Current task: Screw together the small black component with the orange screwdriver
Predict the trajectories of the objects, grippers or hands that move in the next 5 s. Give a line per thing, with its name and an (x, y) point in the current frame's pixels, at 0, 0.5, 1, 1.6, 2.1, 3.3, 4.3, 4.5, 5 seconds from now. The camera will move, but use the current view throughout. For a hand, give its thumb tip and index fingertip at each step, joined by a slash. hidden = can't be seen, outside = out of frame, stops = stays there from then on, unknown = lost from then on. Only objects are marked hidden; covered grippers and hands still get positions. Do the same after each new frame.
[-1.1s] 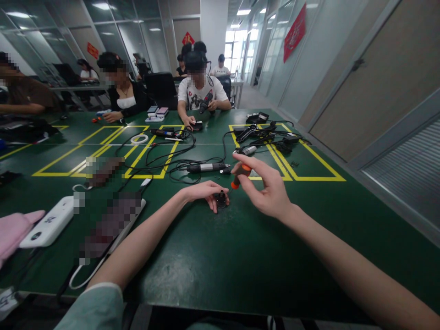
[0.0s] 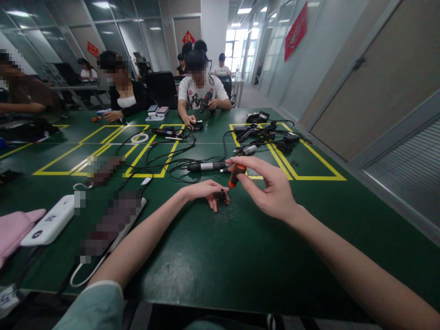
orange and black screwdriver: (236, 174) (236, 175) (237, 176) (236, 177) (238, 177) (244, 176) (246, 177) (245, 174) (236, 172)
right hand: (239, 175)/(225, 162) (239, 180)/(224, 168) (237, 179)/(226, 169) (236, 180)/(223, 169) (234, 179)/(224, 167) (238, 180)/(234, 163) (238, 181)/(236, 168) (231, 176)/(239, 174) (225, 163)/(231, 168)

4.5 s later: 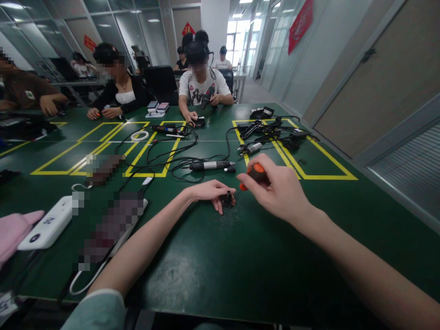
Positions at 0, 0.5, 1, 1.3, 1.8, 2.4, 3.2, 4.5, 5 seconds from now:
orange and black screwdriver: (253, 175) (243, 172) (244, 170) (244, 172) (243, 170) (242, 171) (240, 170) (237, 167) (236, 169)
right hand: (238, 176)/(246, 174) (230, 163)/(237, 168) (233, 162)/(235, 164) (230, 162)/(238, 167) (233, 162)/(234, 162) (228, 160)/(234, 164) (229, 160)/(233, 165) (232, 163)/(228, 162) (229, 171)/(230, 163)

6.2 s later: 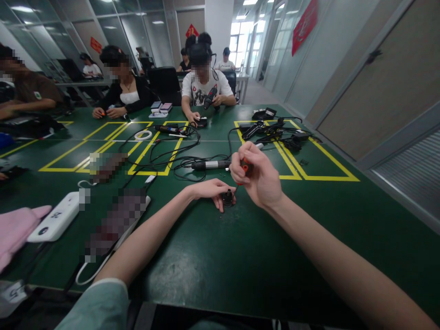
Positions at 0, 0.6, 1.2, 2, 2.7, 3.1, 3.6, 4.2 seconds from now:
left hand: (241, 190)/(234, 204) (240, 190)/(234, 204) (241, 190)/(234, 204) (241, 191)/(234, 204) (241, 191)/(235, 205) (240, 191)/(235, 204) (239, 187)/(235, 204) (237, 209)/(236, 203)
right hand: (242, 150)/(245, 160) (241, 147)/(240, 167) (246, 145)/(245, 173) (238, 155)/(244, 163) (249, 142)/(241, 167) (254, 137)/(243, 160) (258, 140)/(243, 163) (259, 153)/(244, 164)

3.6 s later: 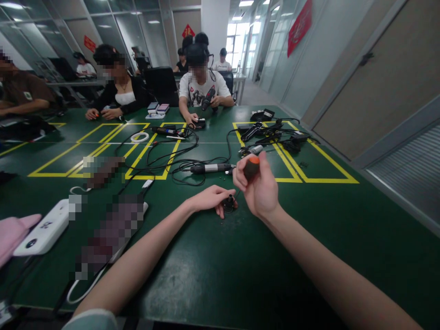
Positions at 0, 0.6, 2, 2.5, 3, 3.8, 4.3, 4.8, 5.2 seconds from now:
left hand: (239, 191)/(235, 208) (238, 214)/(236, 207) (234, 211)/(231, 199) stops
right hand: (261, 146)/(245, 168) (263, 159)/(246, 169) (233, 192)/(231, 193) (235, 188)/(235, 190) (233, 188)/(237, 187) (235, 187)/(238, 176) (233, 187)/(238, 180) (234, 188)/(241, 181) (234, 188)/(244, 180)

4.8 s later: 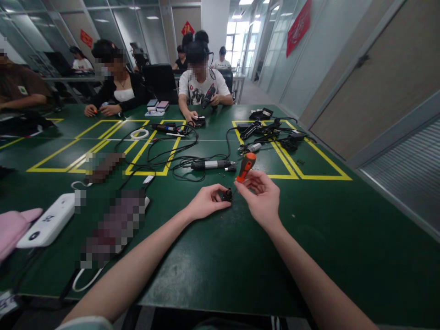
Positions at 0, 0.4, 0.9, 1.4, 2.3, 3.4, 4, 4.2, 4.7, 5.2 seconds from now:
orange and black screwdriver: (246, 166) (250, 166) (245, 166) (250, 164) (247, 163) (275, 170) (240, 192) (236, 194) (250, 185) (244, 183)
small black component: (225, 195) (226, 195) (226, 196) (225, 195) (226, 195) (227, 196) (222, 192) (223, 194) (223, 187) (218, 184)
left hand: (232, 206)/(230, 196) (232, 206)/(230, 196) (232, 206)/(230, 196) (233, 206)/(230, 196) (232, 206)/(230, 196) (233, 206)/(230, 196) (225, 188)/(219, 195) (227, 192)/(220, 199) (227, 193)/(224, 191) (223, 193)/(220, 182)
right hand: (234, 183)/(241, 177) (234, 183)/(244, 175) (233, 184)/(243, 175) (233, 181)/(241, 175) (233, 182)/(243, 175) (247, 174)/(245, 173) (232, 194)/(235, 200) (232, 197)/(232, 202) (236, 186)/(240, 196) (240, 190)/(234, 193)

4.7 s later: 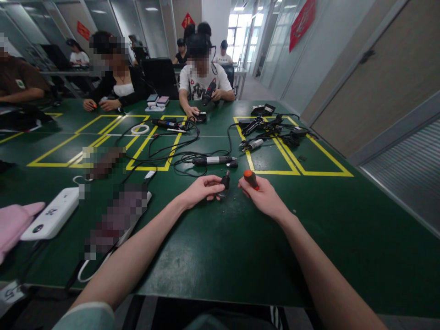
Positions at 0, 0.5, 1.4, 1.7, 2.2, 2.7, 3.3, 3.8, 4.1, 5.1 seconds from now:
orange and black screwdriver: (252, 181) (245, 179) (241, 180) (261, 171) (262, 173) (257, 172) (247, 162) (244, 161) (246, 164) (244, 164)
small black component: (224, 182) (219, 180) (216, 184) (220, 190) stops
left hand: (228, 188)/(225, 187) (225, 188)/(221, 178) (225, 194)/(217, 183) (224, 198)/(227, 186) (229, 202)/(229, 191) stops
right hand: (237, 181)/(241, 191) (241, 185)/(235, 188) (231, 188)/(231, 190) (252, 172)/(253, 173) (249, 180)/(247, 171) (244, 177)/(243, 167) (231, 180)/(235, 179) (233, 179)/(230, 186) (228, 183)/(236, 182) (231, 182)/(236, 181)

